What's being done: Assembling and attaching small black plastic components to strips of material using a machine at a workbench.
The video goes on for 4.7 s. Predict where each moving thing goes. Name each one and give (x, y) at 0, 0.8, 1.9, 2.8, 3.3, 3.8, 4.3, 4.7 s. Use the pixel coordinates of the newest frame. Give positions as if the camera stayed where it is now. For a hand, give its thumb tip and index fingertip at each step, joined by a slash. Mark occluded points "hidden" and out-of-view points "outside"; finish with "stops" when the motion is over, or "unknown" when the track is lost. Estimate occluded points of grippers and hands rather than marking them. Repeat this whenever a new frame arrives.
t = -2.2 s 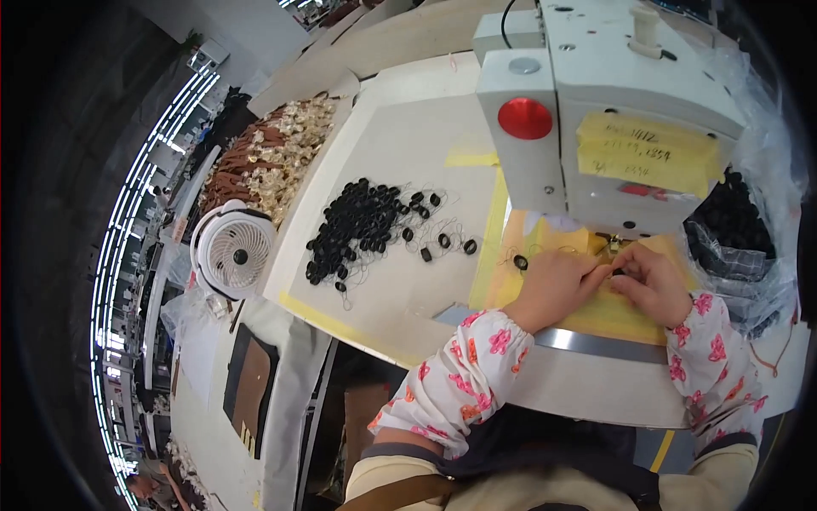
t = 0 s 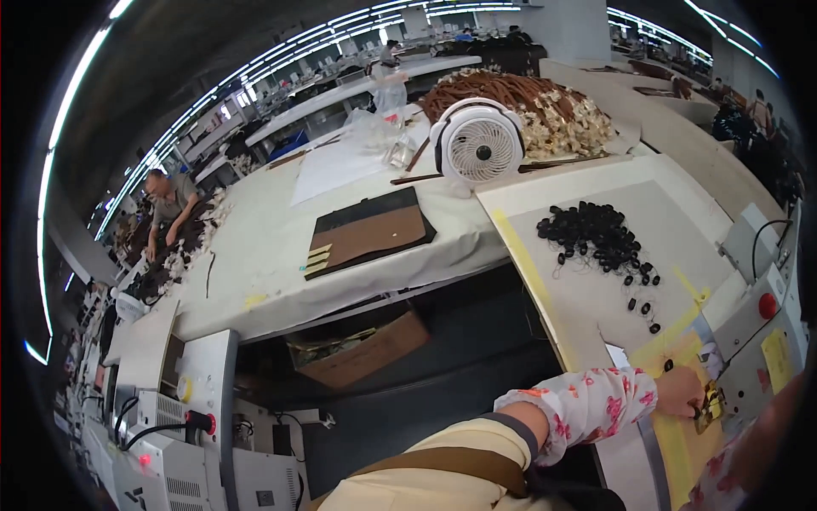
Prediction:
small black loop: (669, 365) (669, 365) (669, 365) (669, 365) (669, 365) (669, 365) (669, 339) (654, 316)
small black loop: hidden (703, 426) (700, 413) (700, 413) (699, 415) (699, 412) (682, 401) (678, 367)
left hand: (687, 410)/(690, 403) (692, 425)/(695, 419) (692, 405)/(680, 398) (696, 406)/(687, 400) (696, 408)/(683, 400) (693, 404)/(684, 399) (681, 389)/(669, 380) (679, 367)/(683, 360)
right hand: (722, 441)/(747, 412) (705, 435)/(708, 432) (702, 422)/(704, 422) (704, 421)/(704, 425) (703, 420)/(705, 421) (700, 419)/(703, 419) (716, 422)/(719, 427) (747, 451)/(751, 449)

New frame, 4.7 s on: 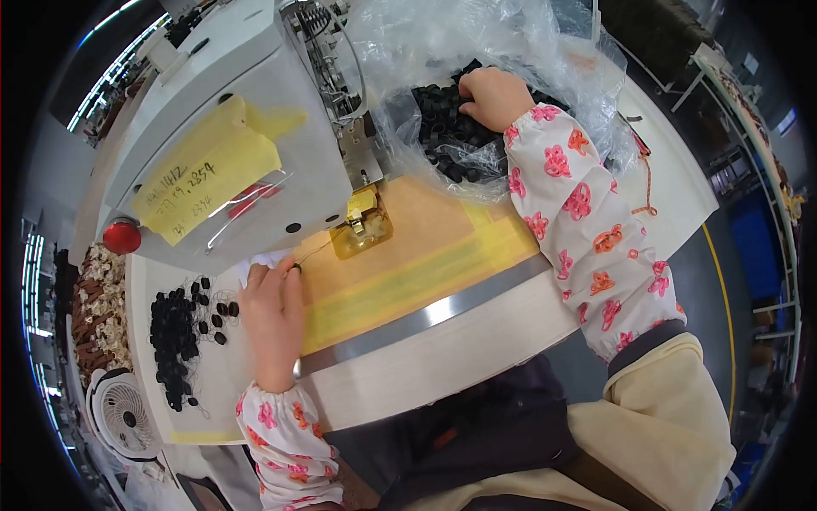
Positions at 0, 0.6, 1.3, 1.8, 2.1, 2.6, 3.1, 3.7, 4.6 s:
small black loop: (295, 268) (257, 316) stops
small black loop: hidden (380, 229) (369, 239) (366, 237) (365, 236) (363, 226) (361, 222) (360, 218) (367, 221)
left hand: (292, 273)/(287, 261) (348, 254)/(330, 257) (359, 251)/(356, 239) (365, 257)/(359, 256) (362, 245)/(354, 238) (358, 235)/(349, 235) (353, 232)/(344, 237) (353, 226)/(345, 234) (376, 272)/(381, 263)
right hand: (466, 99)/(466, 93) (399, 224)/(394, 211) (375, 250)/(372, 233) (382, 262)/(372, 253) (378, 239)/(376, 225) (377, 221)/(375, 215) (375, 218)/(379, 209) (374, 216)/(386, 206) (373, 246)/(379, 233)

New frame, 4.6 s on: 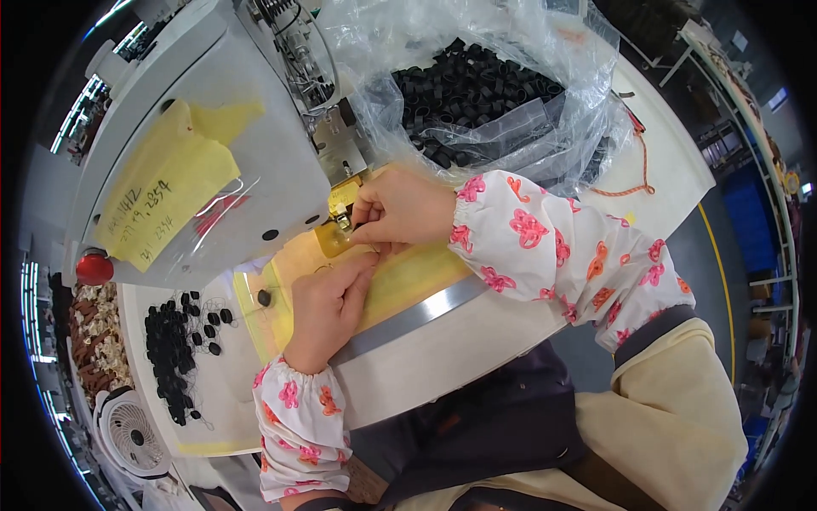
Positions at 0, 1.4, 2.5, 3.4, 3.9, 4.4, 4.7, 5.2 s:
small black loop: (264, 298) (264, 298) (264, 298) (264, 298) (264, 298) (264, 298) (264, 298) (238, 304)
small black loop: (350, 215) (346, 224) (341, 224) (325, 275) (285, 286) (285, 286) (285, 286) (291, 261)
left hand: (362, 267)/(366, 258) (340, 231)/(334, 235) (337, 229)/(330, 234) (328, 261)/(321, 277) (265, 287)/(252, 274) (257, 298)/(241, 284) (256, 315)/(245, 303) (228, 317)/(211, 304)
right hand: (357, 241)/(363, 226) (358, 216)/(362, 207) (355, 217)/(357, 204) (387, 279)/(376, 261) unknown

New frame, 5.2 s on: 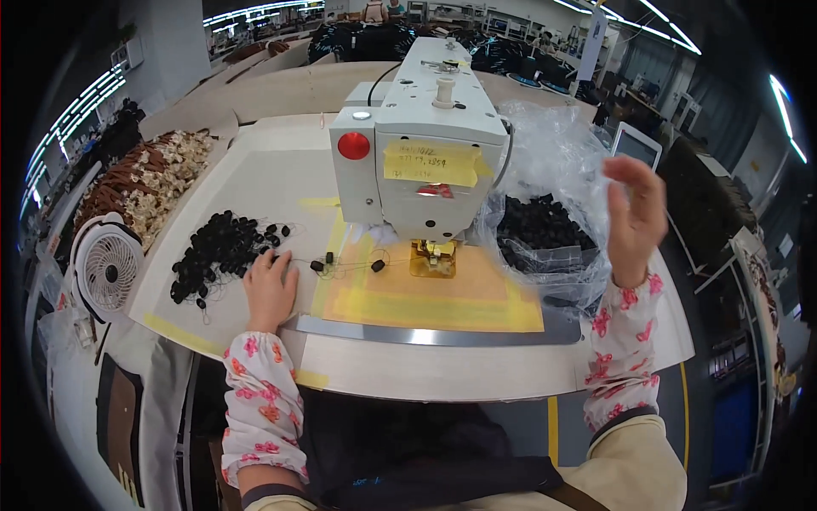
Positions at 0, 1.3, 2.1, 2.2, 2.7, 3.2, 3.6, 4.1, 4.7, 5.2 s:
small black loop: (318, 266) (286, 260) stops
small black loop: (378, 266) (323, 279) stops
small black loop: hidden hidden (454, 275) (428, 281) (432, 282) (428, 278) (425, 276) (428, 263) (427, 264) (421, 263)
left hand: (289, 273)/(282, 255) (422, 270)/(418, 265) (439, 275)/(441, 271) (411, 282)/(418, 278) (425, 287)/(424, 288) (421, 292)/(414, 292) (420, 280)/(415, 275) (422, 268)/(415, 267) (420, 263)/(411, 270) (418, 263)/(406, 268)
right hand: (598, 207)/(616, 175) (522, 210)/(518, 199) (462, 280)/(458, 270) (432, 286)/(427, 272) (433, 290)/(430, 273) (423, 298)/(423, 285) (431, 283)/(434, 272) (439, 268)/(441, 262) stops

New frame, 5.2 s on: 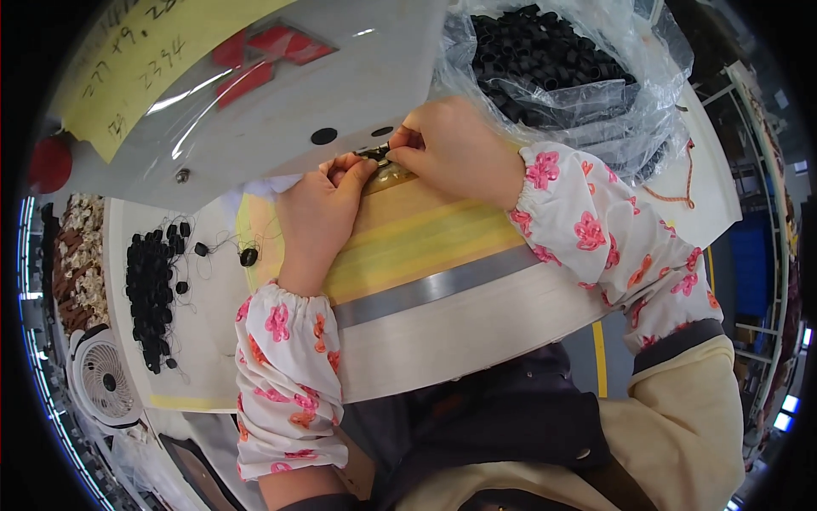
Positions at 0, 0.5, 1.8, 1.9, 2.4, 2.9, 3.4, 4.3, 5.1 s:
small black loop: (375, 155) (389, 143) hidden hidden (405, 163) hidden hidden (395, 152) (389, 156)
left hand: (370, 159)/(357, 168) (382, 152)/(367, 162) (401, 175)/(407, 181) (402, 175)/(405, 185) (395, 177)/(399, 161) (399, 169)/(399, 151) (405, 150)/(399, 137) (389, 167)/(377, 166) (377, 164)/(368, 165)
right hand: (402, 148)/(407, 140) (411, 143)/(418, 136) (440, 229)/(433, 216) (438, 222)/(430, 210) (428, 153)/(422, 136) (420, 138)/(427, 134) (423, 124)/(419, 114) (414, 157)/(418, 146) (407, 152)/(409, 143)

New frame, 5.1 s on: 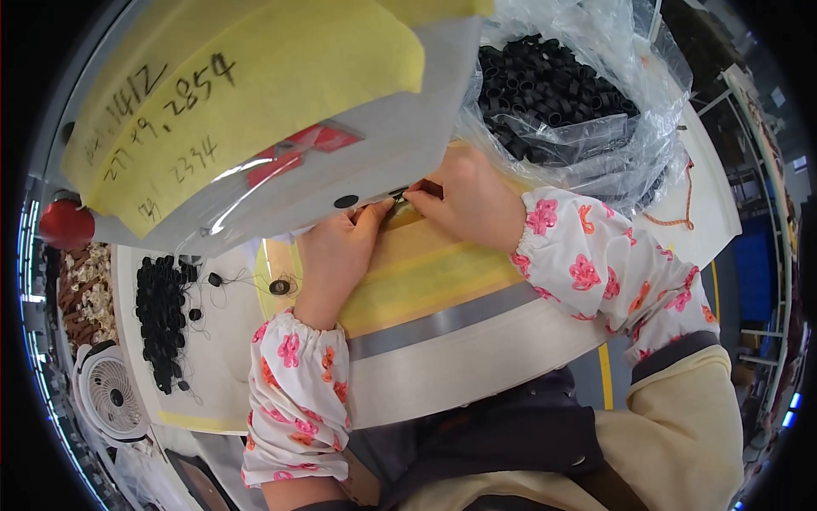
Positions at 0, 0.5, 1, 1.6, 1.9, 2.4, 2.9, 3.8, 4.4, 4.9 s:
small black loop: (398, 195) (400, 194) (398, 193) (385, 189) (353, 238) (310, 250) stops
left hand: (387, 201)/(377, 201) (391, 201)/(379, 203) (388, 200)/(376, 209) (382, 195)/(372, 194) (338, 225)/(330, 239) (384, 203)/(364, 177) (400, 192)/(381, 176) (402, 224)/(399, 225) (386, 225)/(384, 222) (390, 229)/(385, 221)
right hand: (415, 191)/(417, 181) (421, 190)/(426, 185) (414, 189)/(414, 180) (402, 188)/(409, 179) (447, 132)/(462, 128) (511, 78)/(514, 70) (517, 69)/(511, 59) (417, 231)/(408, 203) (409, 204)/(406, 200) (414, 215)/(404, 205)

